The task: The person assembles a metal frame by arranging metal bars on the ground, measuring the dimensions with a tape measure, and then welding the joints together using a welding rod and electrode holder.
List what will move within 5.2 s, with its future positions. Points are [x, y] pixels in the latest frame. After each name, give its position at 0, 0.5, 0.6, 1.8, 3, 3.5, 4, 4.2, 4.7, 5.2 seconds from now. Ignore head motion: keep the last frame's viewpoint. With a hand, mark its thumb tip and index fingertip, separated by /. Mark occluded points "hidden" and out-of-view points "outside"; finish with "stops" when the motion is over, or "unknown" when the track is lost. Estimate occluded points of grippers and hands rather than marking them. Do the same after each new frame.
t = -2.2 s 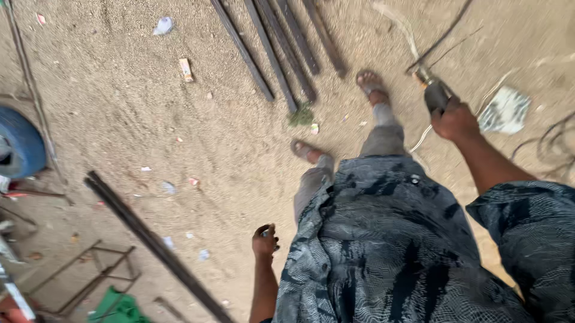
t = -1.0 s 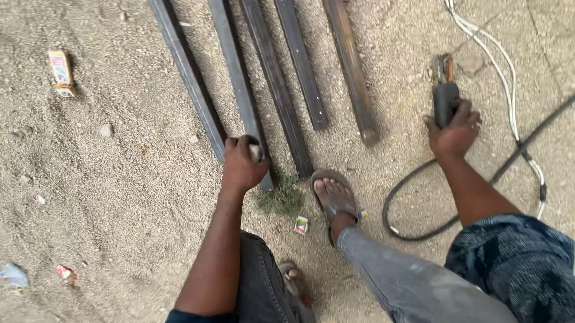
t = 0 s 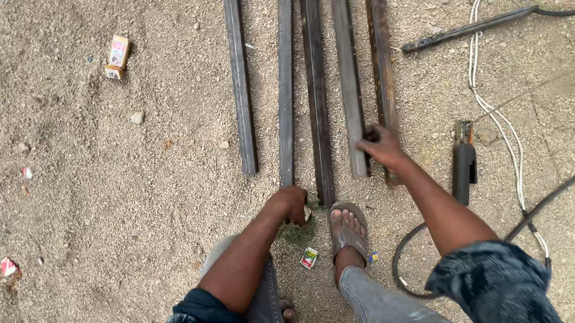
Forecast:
dark square steel tube: [241, 87] [241, 87] [241, 87] [222, 88] [179, 159] [176, 150] [140, 170] [152, 170] stops
long gray square steel tube: [286, 92] [286, 92] [286, 92] [286, 92] [226, 96] [193, 137] [193, 137] [193, 144] [264, 100] [264, 100]
short gray square steel tube: [317, 100] [317, 100] [317, 100] [350, 109] [362, 154] [360, 150] [338, 192] [329, 207] [273, 190] [284, 185]
dark square steel tube: [350, 88] [303, 134] [288, 136] [123, 162] stops
rusty square steel tube: [383, 85] [383, 85] [383, 85] [383, 85] [383, 85] [383, 85] [383, 85] [383, 85] [383, 85] [397, 141]
left hand: [301, 226]/[297, 213] [325, 162]/[304, 142] [307, 155]/[286, 138] [235, 157]/[214, 163] [237, 128]/[222, 132] [192, 170]/[168, 170] [176, 155]/[159, 166] [209, 157]/[190, 165] [235, 201]/[221, 170] [258, 195]/[258, 179]
right hand: [355, 143]/[361, 134] [319, 222]/[326, 188] [316, 230]/[315, 195] [363, 169]/[366, 157] [379, 228]/[390, 212] [381, 225]/[393, 212] [415, 247]/[417, 222] [414, 239]/[411, 216] [340, 199]/[334, 176] [389, 184]/[400, 159]

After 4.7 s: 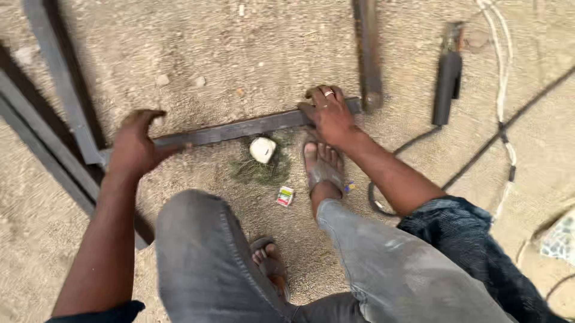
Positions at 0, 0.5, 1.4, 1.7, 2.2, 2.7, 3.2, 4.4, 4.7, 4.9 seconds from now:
short gray square steel tube: [234, 130] [246, 121] [246, 122] [248, 119] [256, 107] [276, 108] [275, 106] [288, 104] stops
rusty square steel tube: [367, 54] [377, 53] outside outside [407, 40] [404, 51] [404, 51] [395, 27] stops
left hand: [188, 149]/[163, 112] [218, 137]/[216, 118] [218, 139]/[215, 114] [220, 136]/[216, 111] [231, 122]/[227, 98] [247, 123]/[244, 100] [244, 113]/[242, 94] [252, 124]/[257, 97] [255, 124]/[258, 99] [257, 122]/[257, 97]
right hand: [314, 131]/[305, 105] [368, 108]/[381, 76] [373, 44]/[393, 39] [391, 34]/[419, 26] [417, 43]/[425, 41] [400, 117]/[422, 96] [397, 118]/[425, 75] [374, 96]/[355, 73] [381, 107]/[353, 89] [380, 103]/[353, 86]

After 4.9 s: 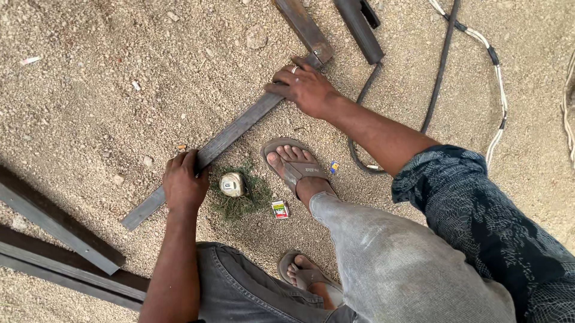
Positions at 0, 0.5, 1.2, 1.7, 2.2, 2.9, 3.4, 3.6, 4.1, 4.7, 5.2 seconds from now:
electrode holder with welding rod: [358, 22] [358, 22] [358, 22] [358, 22] [358, 22] [353, 11] [364, 24] [398, 52] [430, 126] [441, 158] [468, 130]
short gray square steel tube: [222, 141] [223, 142] [217, 148] [219, 156] [218, 155] [228, 140] [230, 138] stops
left hand: [207, 169]/[193, 148] [211, 169]/[193, 152] [222, 158]/[200, 157] [221, 162]/[203, 159] [225, 163]/[205, 157] [228, 156]/[200, 154] [263, 136]/[241, 108] [261, 127]/[247, 107] stops
right hand: [298, 85]/[264, 88] [297, 85]/[266, 88] outside outside outside [364, 50]/[371, 20] [356, 51]/[383, 18] [385, 74]/[416, 56] [402, 158]/[440, 123] [426, 190]/[454, 143] [442, 169]/[463, 120]

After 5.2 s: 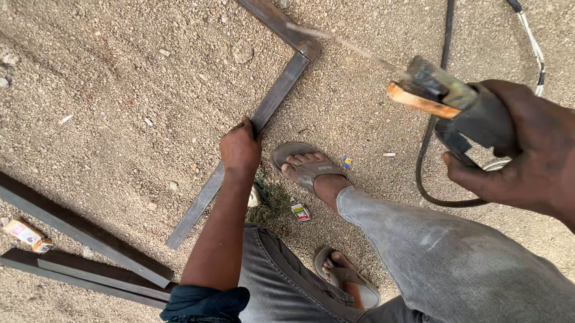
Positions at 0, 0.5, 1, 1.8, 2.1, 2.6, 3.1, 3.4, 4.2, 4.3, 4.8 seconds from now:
electrode holder with welding rod: [467, 109] [445, 133] [445, 172] [439, 175] stops
right hand: [445, 158]/[459, 99] [433, 169]/[456, 110] [432, 200]/[458, 147] [440, 208]/[451, 156] [433, 208]/[448, 156] [428, 203]/[445, 151] [424, 201]/[444, 149] [430, 205]/[448, 152] [430, 206]/[448, 155] [433, 207]/[448, 155] [436, 206]/[447, 155]

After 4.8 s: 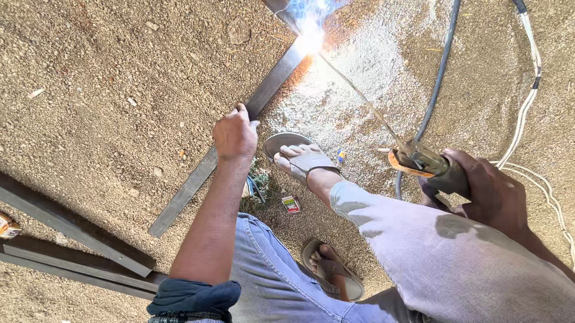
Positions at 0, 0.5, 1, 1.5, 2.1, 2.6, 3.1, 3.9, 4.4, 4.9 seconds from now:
electrode holder with welding rod: [438, 170] [439, 172] [437, 171] [442, 157] [389, 97] [390, 92] [372, 99] [320, 162] stops
tape measure: [249, 187] [249, 187] [249, 187] [249, 187] [249, 187] [249, 187] [249, 187] [255, 172] [266, 172] [267, 164]
long gray square steel tube: [75, 226] [75, 226] [75, 226] [75, 226] [75, 226] [75, 226] [75, 226] [87, 231] [99, 215] [65, 206]
short gray square steel tube: [229, 138] [229, 138] [229, 137] [228, 138] [219, 139] [230, 128] [199, 162] [188, 187] stops
left hand: [257, 121]/[241, 109] [258, 123]/[239, 107] [257, 124]/[239, 108] [256, 123]/[239, 109] [255, 121]/[237, 102] [194, 202]/[174, 188] [184, 211]/[163, 195] [146, 252]/[132, 262] [139, 223]/[128, 231] [138, 230]/[121, 236]
right hand: [432, 201]/[447, 151] [430, 203]/[447, 155] [426, 202]/[446, 152] [416, 182]/[446, 158] [386, 110]/[406, 87] [382, 113]/[400, 88] [383, 115]/[405, 84] [245, 206]/[219, 195] [248, 209]/[227, 197] [251, 202]/[228, 189]

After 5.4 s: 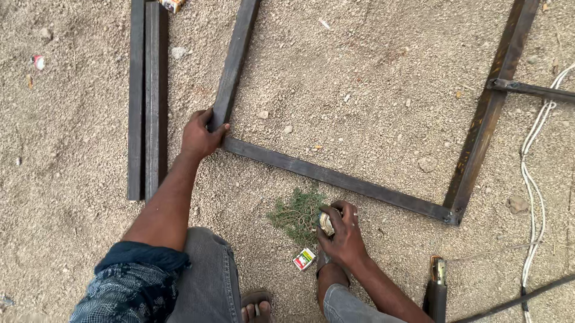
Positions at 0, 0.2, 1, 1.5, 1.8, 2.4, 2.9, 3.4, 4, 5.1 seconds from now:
tape measure: [329, 222] [329, 221] [333, 221] [332, 218] [345, 208] [330, 201] [332, 218] [367, 195] [441, 220] [467, 229]
long gray square steel tube: [235, 63] [234, 80] [235, 81] [234, 93] [234, 106] stops
left hand: [231, 127]/[210, 110] [232, 128]/[213, 112] [230, 128]/[213, 107] [233, 130]/[217, 108] [319, 190]/[319, 172] [350, 213]/[354, 194] [346, 200]/[341, 192] [236, 143]/[240, 148] [217, 132]/[206, 123] [217, 127]/[206, 116]
right hand: [318, 231]/[323, 209] [313, 230]/[326, 205] [319, 212]/[330, 214] [329, 213]/[332, 207] [330, 211]/[341, 191] [360, 211]/[356, 210] [355, 199]/[367, 189] [359, 199]/[365, 191] [444, 220]/[449, 214] [480, 239]/[488, 239]

